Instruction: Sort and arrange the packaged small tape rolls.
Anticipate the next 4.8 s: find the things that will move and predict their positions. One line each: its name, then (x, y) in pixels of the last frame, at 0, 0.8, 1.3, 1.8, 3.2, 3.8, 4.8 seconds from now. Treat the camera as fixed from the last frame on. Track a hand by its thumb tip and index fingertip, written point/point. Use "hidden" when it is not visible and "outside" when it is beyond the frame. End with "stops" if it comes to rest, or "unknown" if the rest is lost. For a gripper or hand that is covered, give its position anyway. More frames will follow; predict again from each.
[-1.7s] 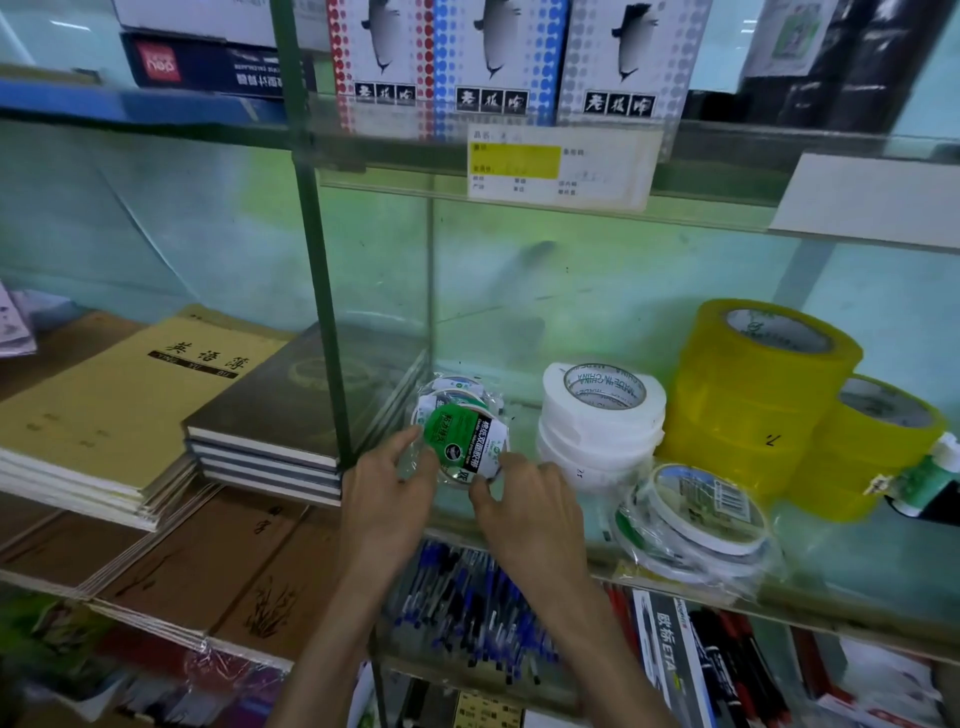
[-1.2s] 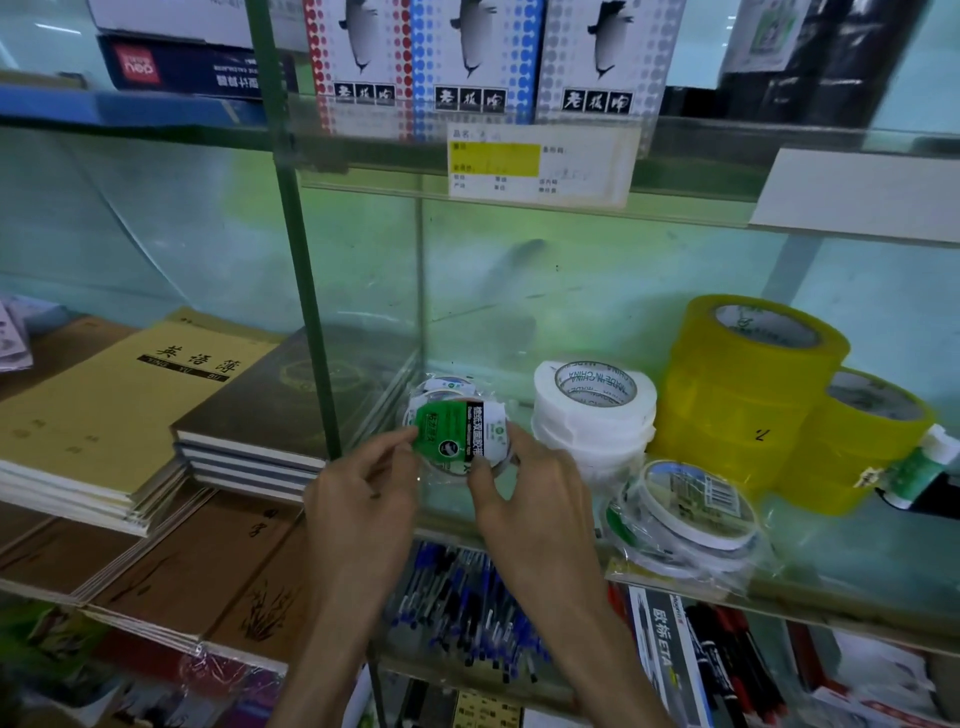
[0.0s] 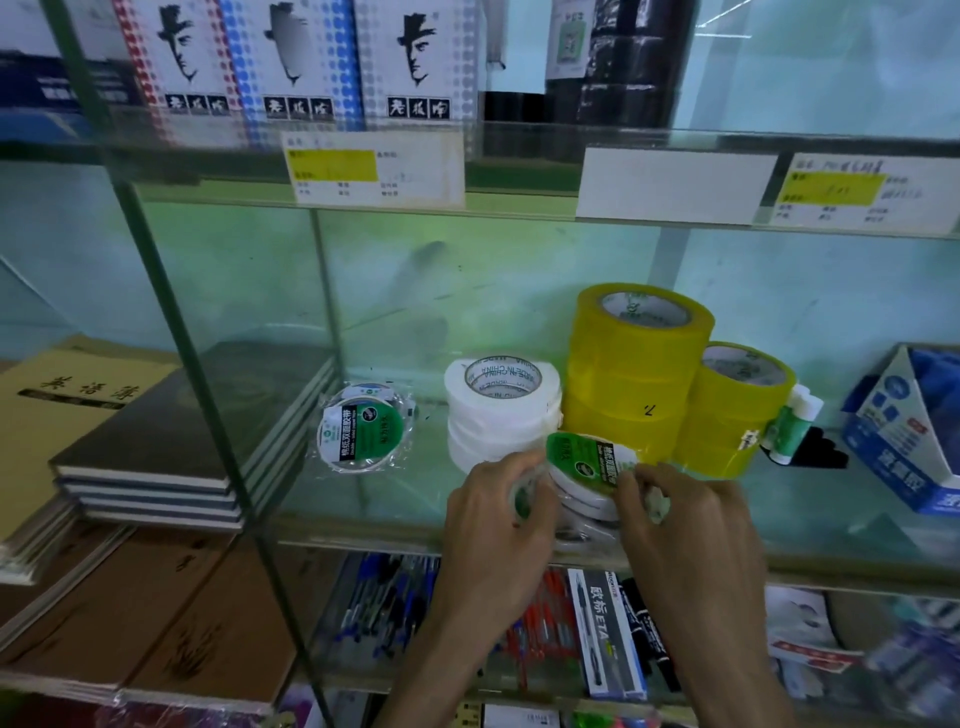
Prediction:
wrapped tape roll with green label: (593, 467) (560, 461) (560, 461) (560, 461) (560, 461) (595, 465) (404, 428)
wrapped tape roll with teal-green label: (362, 431) (356, 427) (358, 401) (364, 392) (369, 401) stops
left hand: (547, 473)/(552, 440) (339, 442)/(339, 439) (339, 407)/(351, 409) (335, 405)/(358, 394) (473, 412)/(494, 406) (563, 454)/(564, 466) (368, 423)/(365, 387)
right hand: (625, 475)/(629, 479) (371, 451)/(378, 439) (381, 415)/(376, 405) (408, 420)/(384, 400) (543, 420)/(541, 384) (635, 461)/(632, 464) (420, 426)/(426, 390)

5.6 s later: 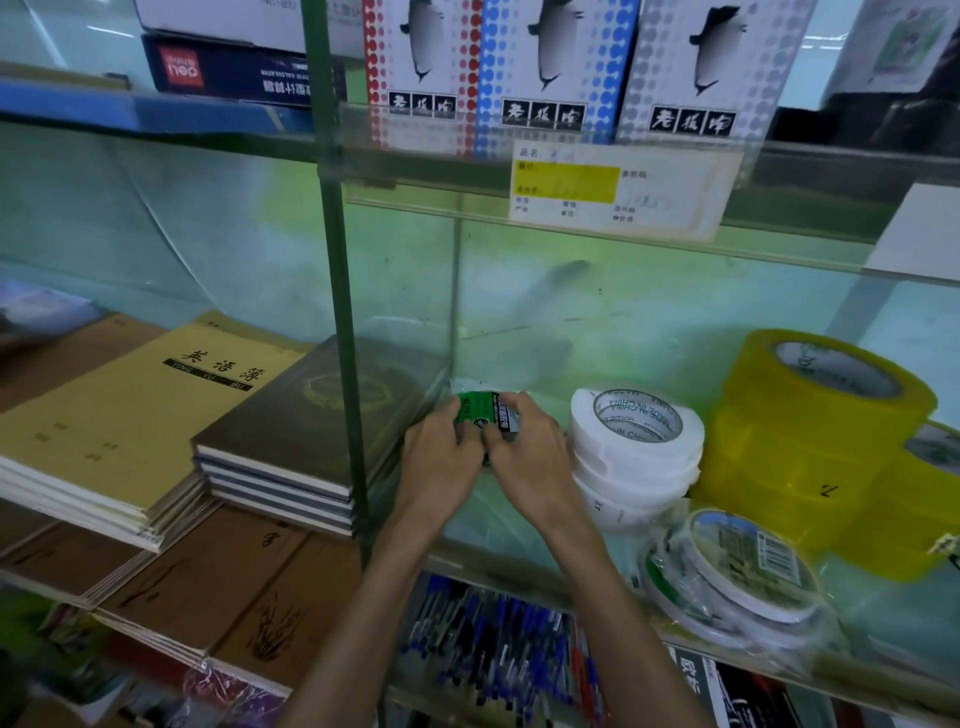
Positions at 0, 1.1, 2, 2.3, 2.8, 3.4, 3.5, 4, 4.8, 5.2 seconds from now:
wrapped tape roll with blue barcode label: (754, 563) (754, 563) (766, 538) (679, 502) (545, 464) (501, 422) (497, 417) (492, 413) (495, 420) (495, 420)
left hand: (467, 421)/(481, 419) (683, 497)/(678, 463) (714, 499)/(707, 463) (633, 471)/(628, 435) (505, 436)/(506, 405) (479, 406)/(493, 395) (476, 404)/(489, 396) (473, 406)/(475, 393) (559, 448)/(554, 406) (653, 496)/(663, 473)
right hand: (487, 426)/(488, 402) (753, 506)/(766, 469) (777, 516)/(777, 495) (688, 482)/(701, 446) (545, 454)/(559, 416) (488, 449)/(500, 396) (490, 448)/(494, 397) (491, 450)/(501, 393) (581, 479)/(602, 423) (776, 533)/(791, 494)

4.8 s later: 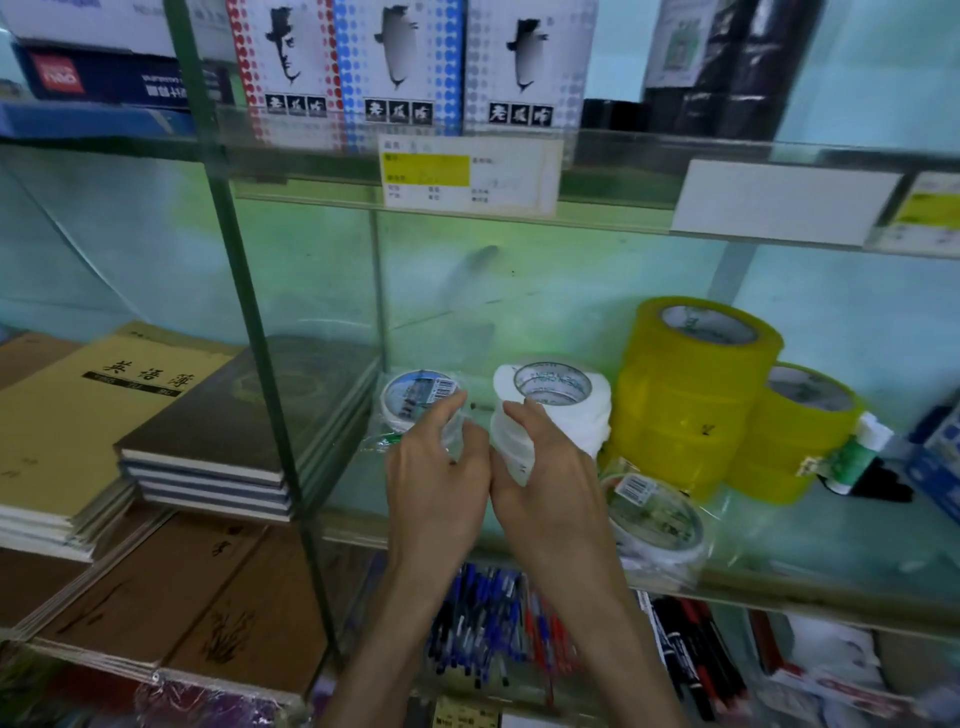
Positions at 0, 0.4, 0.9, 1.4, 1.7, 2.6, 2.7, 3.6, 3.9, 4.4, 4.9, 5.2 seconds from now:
wrapped tape roll with grey barcode label: (654, 515) (654, 515) (656, 515) (648, 499) (573, 459) (416, 375) (416, 376) (425, 386) stops
wrapped tape roll with green and black label: hidden hidden hidden hidden hidden (620, 505) (620, 505) (620, 505) (620, 505) (627, 509) (641, 462) (560, 437)
left hand: (472, 415)/(468, 378) (556, 447)/(566, 427) (609, 476)/(605, 459) (611, 477)/(624, 477) (544, 451)/(561, 435) (404, 377)/(412, 392) (403, 376)/(406, 398) (513, 446)/(521, 426) (567, 471)/(575, 454) (594, 498)/(610, 497) (592, 449)/(607, 417) (500, 430)/(523, 404)
right hand: (491, 440)/(510, 389) (654, 465)/(669, 433) (689, 508)/(693, 496) (662, 482)/(691, 452) (584, 434)/(617, 388) (419, 382)/(434, 377) (419, 381)/(433, 379) (593, 436)/(606, 410) (648, 468)/(652, 459) (656, 499)/(647, 504) (674, 457)/(663, 447) (580, 440)/(573, 418)

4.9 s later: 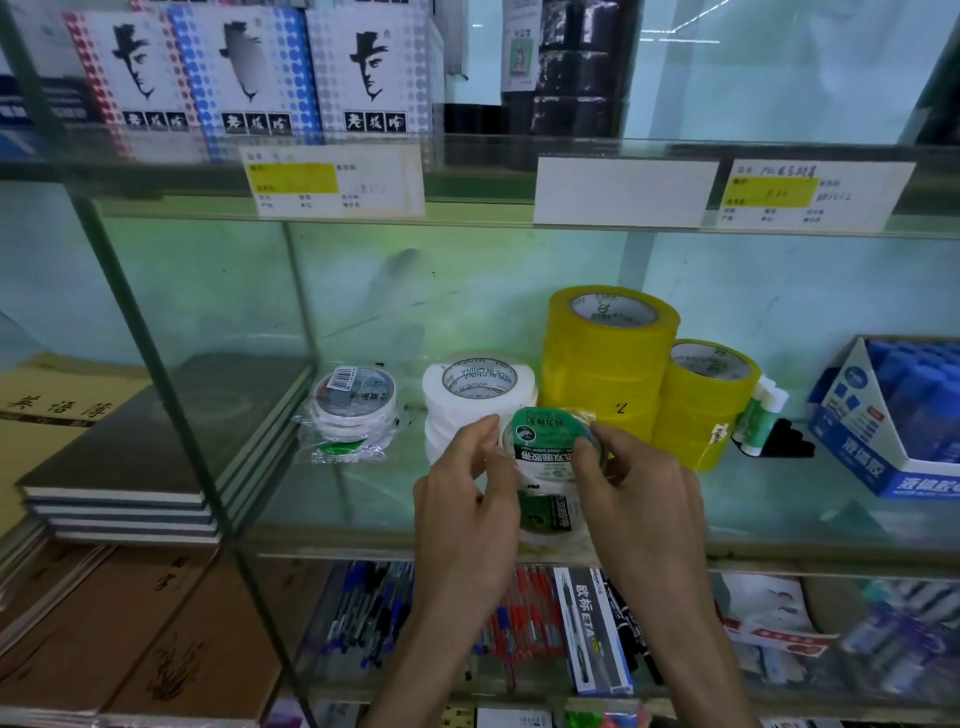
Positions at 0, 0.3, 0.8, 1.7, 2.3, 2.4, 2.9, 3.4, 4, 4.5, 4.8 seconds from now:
wrapped tape roll with green and black label: (547, 443) (472, 428) (353, 398) (349, 387) stops
wrapped tape roll with green and red label: (546, 512) (546, 512) (546, 512) (546, 512) (546, 512) (546, 512) (546, 512) (538, 506) (526, 502) (398, 454) (357, 427)
left hand: (502, 436)/(515, 404) (415, 426)/(437, 400) (326, 400)/(322, 367) (339, 396)/(336, 372) (376, 463)/(375, 425) (404, 472)/(405, 438) (494, 479)/(485, 446) (496, 483)/(489, 464) (499, 487)/(509, 464) (366, 442)/(360, 415) (327, 419)/(321, 388)
right hand: (581, 435)/(575, 428) (492, 429)/(488, 408) (345, 443)/(360, 386) (349, 421)/(359, 377) (381, 484)/(409, 413) (408, 491)/(435, 420) (561, 480)/(587, 437) (565, 490)/(569, 482) (539, 483)/(552, 455) (378, 461)/(421, 414) (358, 429)/(397, 383)

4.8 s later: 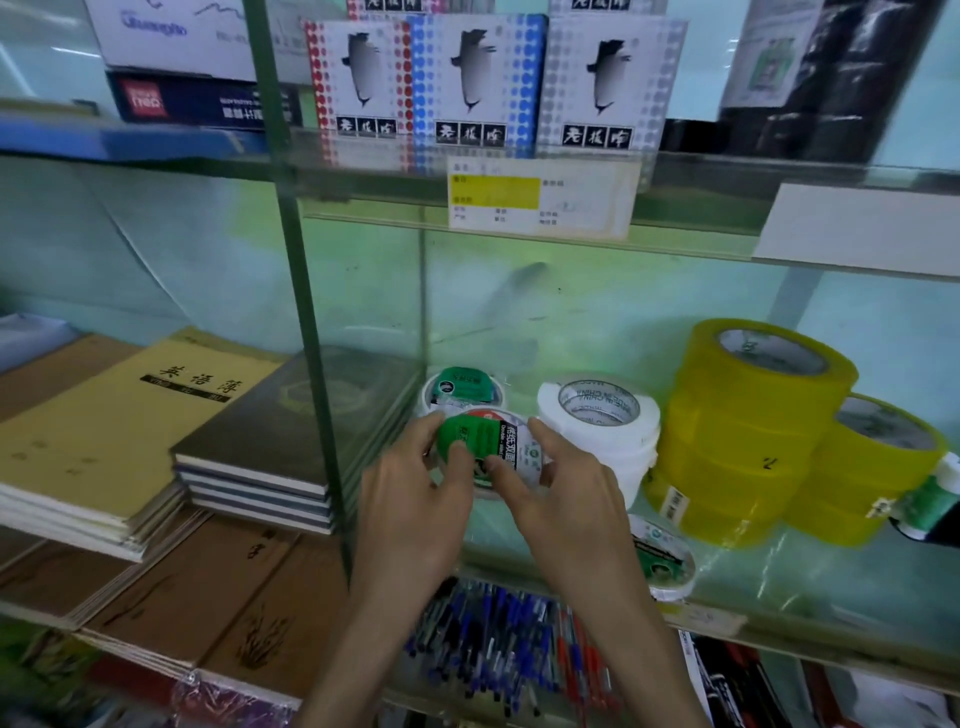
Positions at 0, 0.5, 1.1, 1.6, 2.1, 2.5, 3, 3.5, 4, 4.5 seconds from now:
wrapped tape roll with green and red label: (487, 446) (476, 377) (461, 385) (467, 386) (467, 386) (467, 386) (467, 386) (467, 386) (467, 386) hidden
wrapped tape roll with green and white label: (657, 557) (657, 557) (657, 557) (657, 557) (657, 557) (657, 557) (669, 556) (642, 510) (493, 412) (474, 374)
left hand: (457, 432)/(449, 398) (440, 366)/(450, 354) (436, 383)/(448, 393) (454, 414)/(448, 372) (598, 493)/(595, 452) (605, 520)/(586, 484) (623, 528)/(624, 529) (598, 479)/(616, 462) (461, 401)/(461, 375) (455, 359)/(463, 357)
right hand: (488, 448)/(524, 403) (482, 375)/(498, 358) (471, 385)/(491, 375) (509, 393)/(517, 363) (635, 502)/(667, 445) (682, 527)/(703, 495) (673, 542)/(669, 551) (634, 495)/(625, 475) (485, 419)/(501, 380) (463, 408)/(475, 358)

